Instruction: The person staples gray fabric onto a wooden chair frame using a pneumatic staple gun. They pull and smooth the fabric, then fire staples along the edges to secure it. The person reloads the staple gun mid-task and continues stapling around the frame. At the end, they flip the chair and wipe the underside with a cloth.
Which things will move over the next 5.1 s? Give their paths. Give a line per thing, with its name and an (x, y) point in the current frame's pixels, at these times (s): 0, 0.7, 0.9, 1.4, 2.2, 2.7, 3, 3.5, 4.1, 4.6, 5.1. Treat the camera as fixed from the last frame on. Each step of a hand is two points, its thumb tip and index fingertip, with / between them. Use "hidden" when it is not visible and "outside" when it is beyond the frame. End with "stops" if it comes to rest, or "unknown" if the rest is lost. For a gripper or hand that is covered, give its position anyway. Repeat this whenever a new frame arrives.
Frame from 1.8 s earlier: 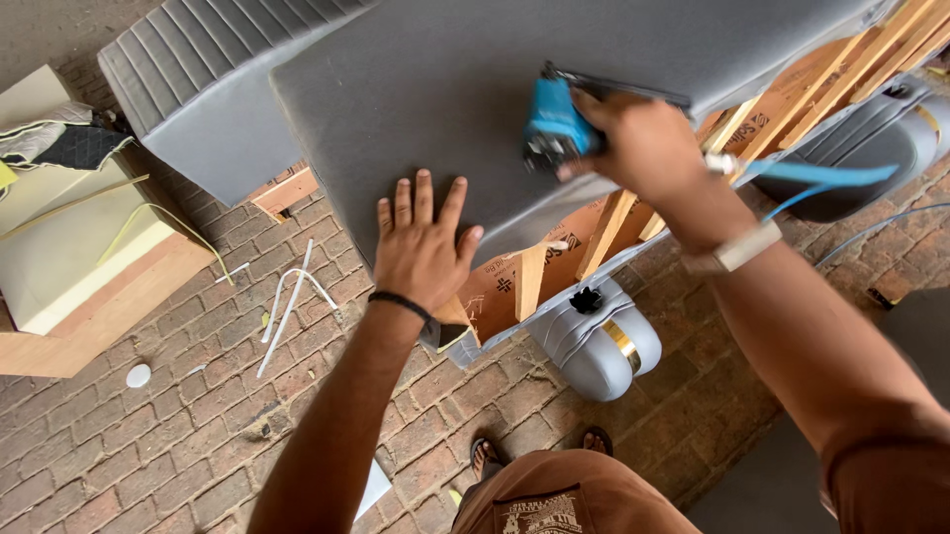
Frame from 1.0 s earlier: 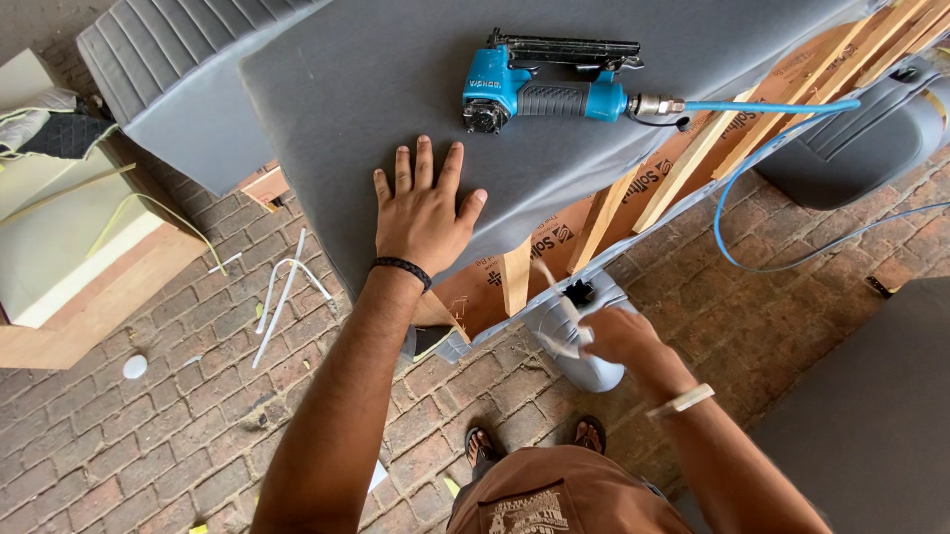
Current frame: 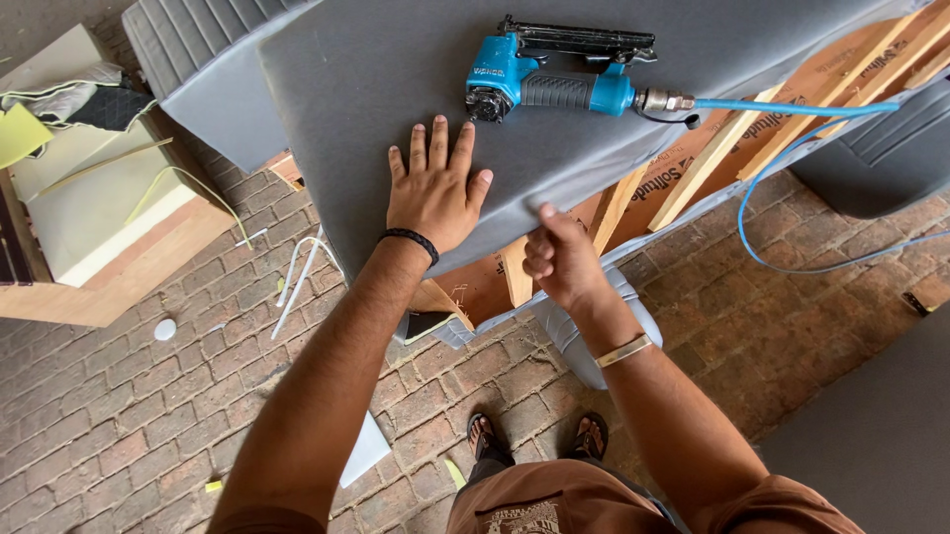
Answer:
blue pneumatic staple gun: (546, 80) (546, 80) (546, 80) (567, 83) (559, 274) (548, 270) (537, 265) (575, 262) (584, 237) (583, 231) (571, 229)
left hand: (487, 171)/(464, 123) (503, 220)/(535, 205) (499, 223)/(534, 203) (493, 217)/(532, 206) (485, 220)/(530, 208) (479, 220)/(521, 160) (498, 176)/(501, 133) (513, 157)/(504, 114) (537, 148)/(543, 104) (544, 144)/(546, 104) (538, 124)/(547, 110)
right hand: (537, 205)/(540, 232) (512, 252)/(510, 261) (562, 132)/(572, 90) (568, 132)/(613, 38) (547, 309)/(554, 297) (537, 306)/(547, 278) (531, 305)/(541, 278) (560, 288)/(563, 290) (599, 270)/(595, 214) (586, 263)/(613, 213) (591, 270)/(604, 238)

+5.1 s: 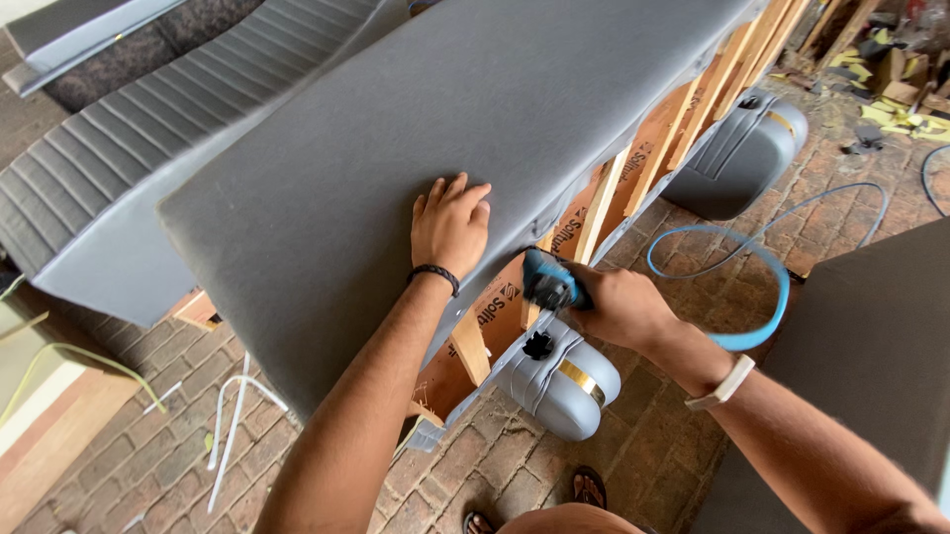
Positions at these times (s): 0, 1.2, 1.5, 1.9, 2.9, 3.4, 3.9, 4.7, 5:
blue pneumatic staple gun: (554, 285) (567, 303) (545, 310) (541, 324) (510, 376) (507, 373) (502, 357) (503, 362) (496, 355)
left hand: (485, 201)/(488, 186) (458, 187)/(473, 181) (450, 177)/(466, 171) (444, 189)/(455, 173) (365, 292)/(379, 271) (351, 297)/(369, 275) (376, 307)/(380, 287) (375, 334)/(385, 302) (368, 351)/(382, 316)
right hand: (573, 314)/(573, 281) (588, 298)/(555, 291) (560, 301)/(537, 302) (554, 316)/(524, 320) (506, 368)/(479, 377) (498, 379)/(485, 382) (535, 367)/(501, 319) (517, 369)/(492, 322) (517, 367)/(503, 329)

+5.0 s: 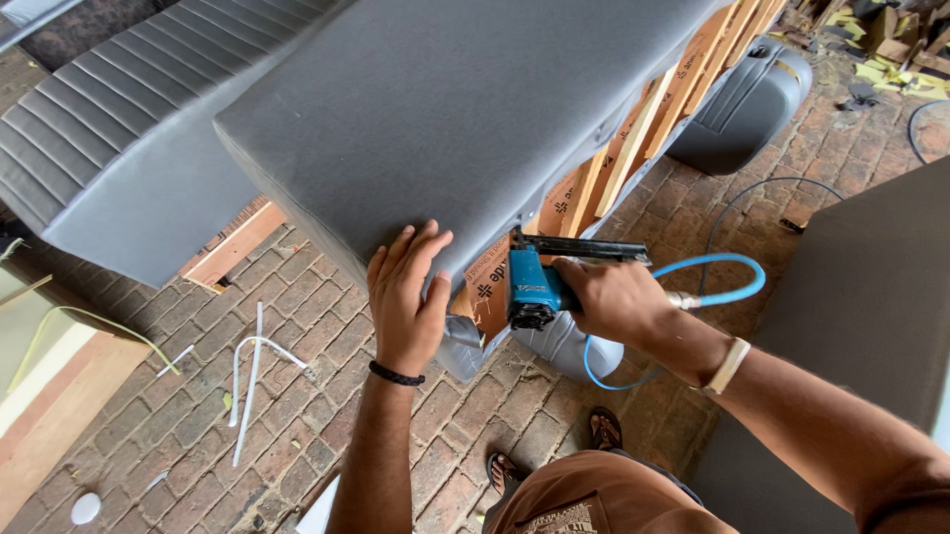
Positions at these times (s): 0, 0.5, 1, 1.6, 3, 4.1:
blue pneumatic staple gun: (549, 282) (492, 160) (469, 155) (466, 170) (492, 153) (490, 177)
left hand: (440, 268)/(451, 235) (426, 274)/(450, 268) (431, 278)/(453, 271) (434, 272)/(457, 266) (484, 289)/(464, 240) (474, 275)/(464, 240)
right hand: (574, 289)/(557, 255) (508, 206)/(481, 138) (475, 200)/(462, 144) (489, 211)/(461, 164) (489, 287)/(488, 277) (518, 210)/(493, 148)

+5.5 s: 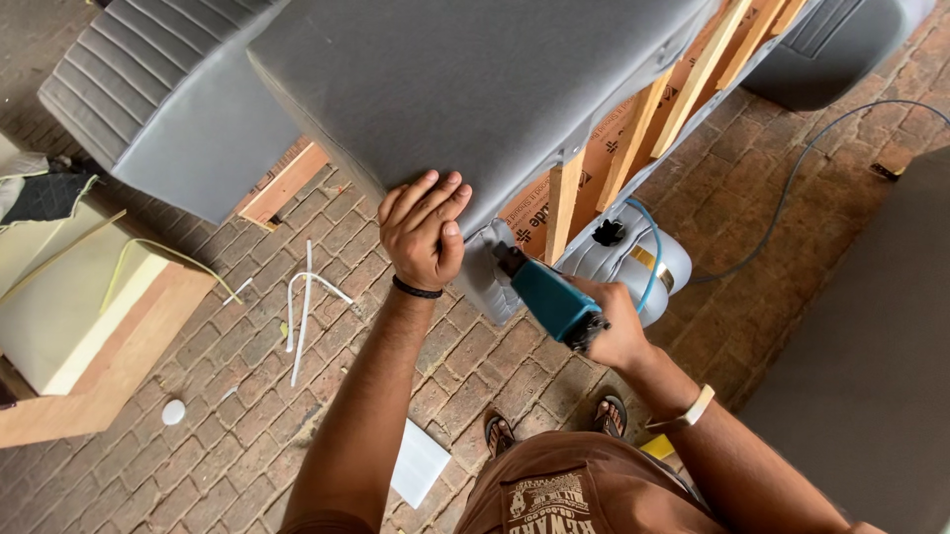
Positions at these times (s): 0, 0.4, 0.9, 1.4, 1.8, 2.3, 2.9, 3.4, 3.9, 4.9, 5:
blue pneumatic staple gun: (554, 300) (542, 306) (533, 295) (529, 300) (548, 321) (551, 321) (536, 285) (549, 290) (571, 313) (694, 337) (711, 330)
left hand: (451, 216)/(463, 186) (445, 217)/(462, 187) (444, 218)/(460, 187) (444, 215)/(461, 183) (446, 217)/(462, 184) (441, 214)/(460, 181) (442, 224)/(459, 189) (442, 218)/(460, 186) (438, 211)/(457, 182) (359, 209)/(378, 188) (364, 225)/(373, 199)
right hand: (547, 313)/(547, 296) (541, 317)/(539, 304) (537, 314)/(539, 293) (559, 321)/(540, 283) (560, 338)/(553, 309) (562, 343)/(561, 312) (540, 319)/(549, 310) (534, 315)/(540, 303) (569, 348)/(576, 335) (664, 355)/(674, 358) (681, 349)/(691, 348)

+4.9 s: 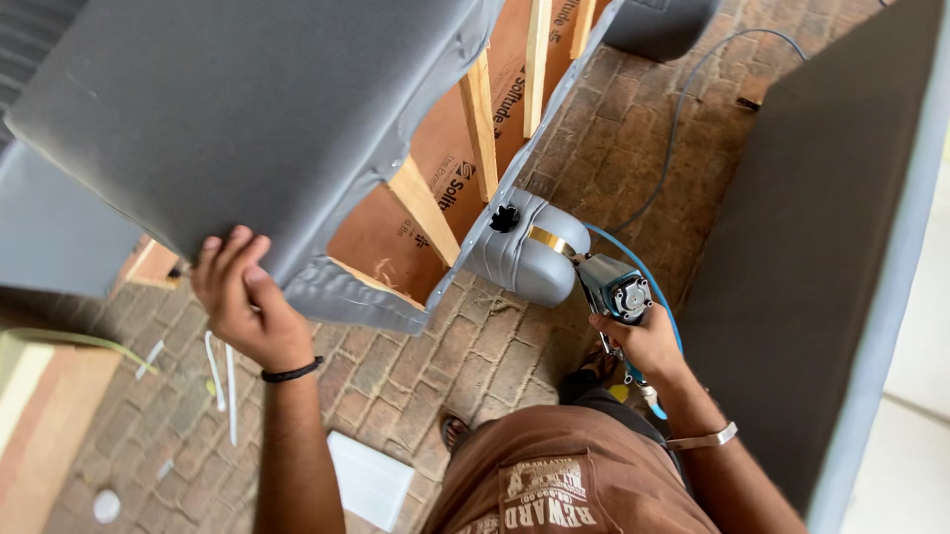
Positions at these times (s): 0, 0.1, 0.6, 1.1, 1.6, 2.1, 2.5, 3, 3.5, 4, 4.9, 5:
blue pneumatic staple gun: (615, 297) (628, 286) (704, 251) (763, 238) (789, 188) (760, 114) (765, 55) outside outside outside outside outside
left hand: (251, 267)/(265, 241) (262, 281)/(264, 254) (426, 196)/(381, 152) (486, 124)/(432, 57) outside outside outside outside outside outside outside outside
right hand: (594, 321)/(604, 320) (606, 310)/(616, 307) (688, 275)/(695, 278) (743, 258)/(747, 261) (770, 208)/(775, 213) (748, 132)/(749, 132) (756, 73)/(755, 76) outside outside outside outside outside

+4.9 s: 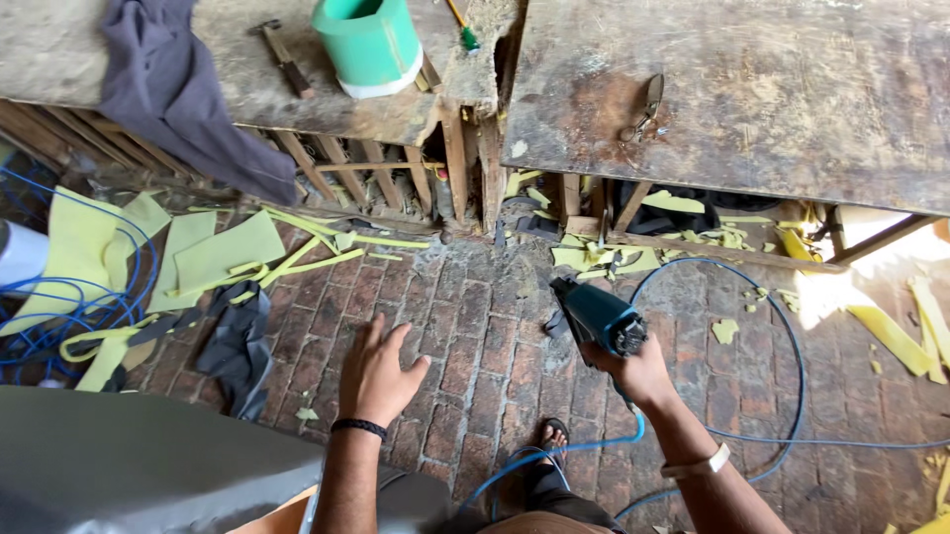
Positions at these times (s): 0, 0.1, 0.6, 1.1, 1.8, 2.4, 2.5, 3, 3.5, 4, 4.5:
blue pneumatic staple gun: (600, 319) (612, 292) (610, 167) (601, 154) (582, 134) (586, 126) (586, 124) (603, 129) hidden hidden hidden
left hand: (423, 357)/(404, 321) (447, 339)/(430, 307) (468, 223)/(457, 204) (463, 213)/(452, 201) (535, 229)/(509, 235) (558, 268)/(530, 275) (557, 275)/(529, 282) (553, 299)/(525, 305) (536, 380)/(509, 389) outside outside
right hand: (587, 350)/(593, 328) (599, 321)/(605, 297) (597, 191)/(607, 180) (600, 178)/(608, 133) (595, 154)/(578, 133) (595, 151)/(592, 134) (590, 149)/(601, 135) (592, 153)/(607, 138) (507, 253)/(476, 251) (435, 457)/(393, 467) outside

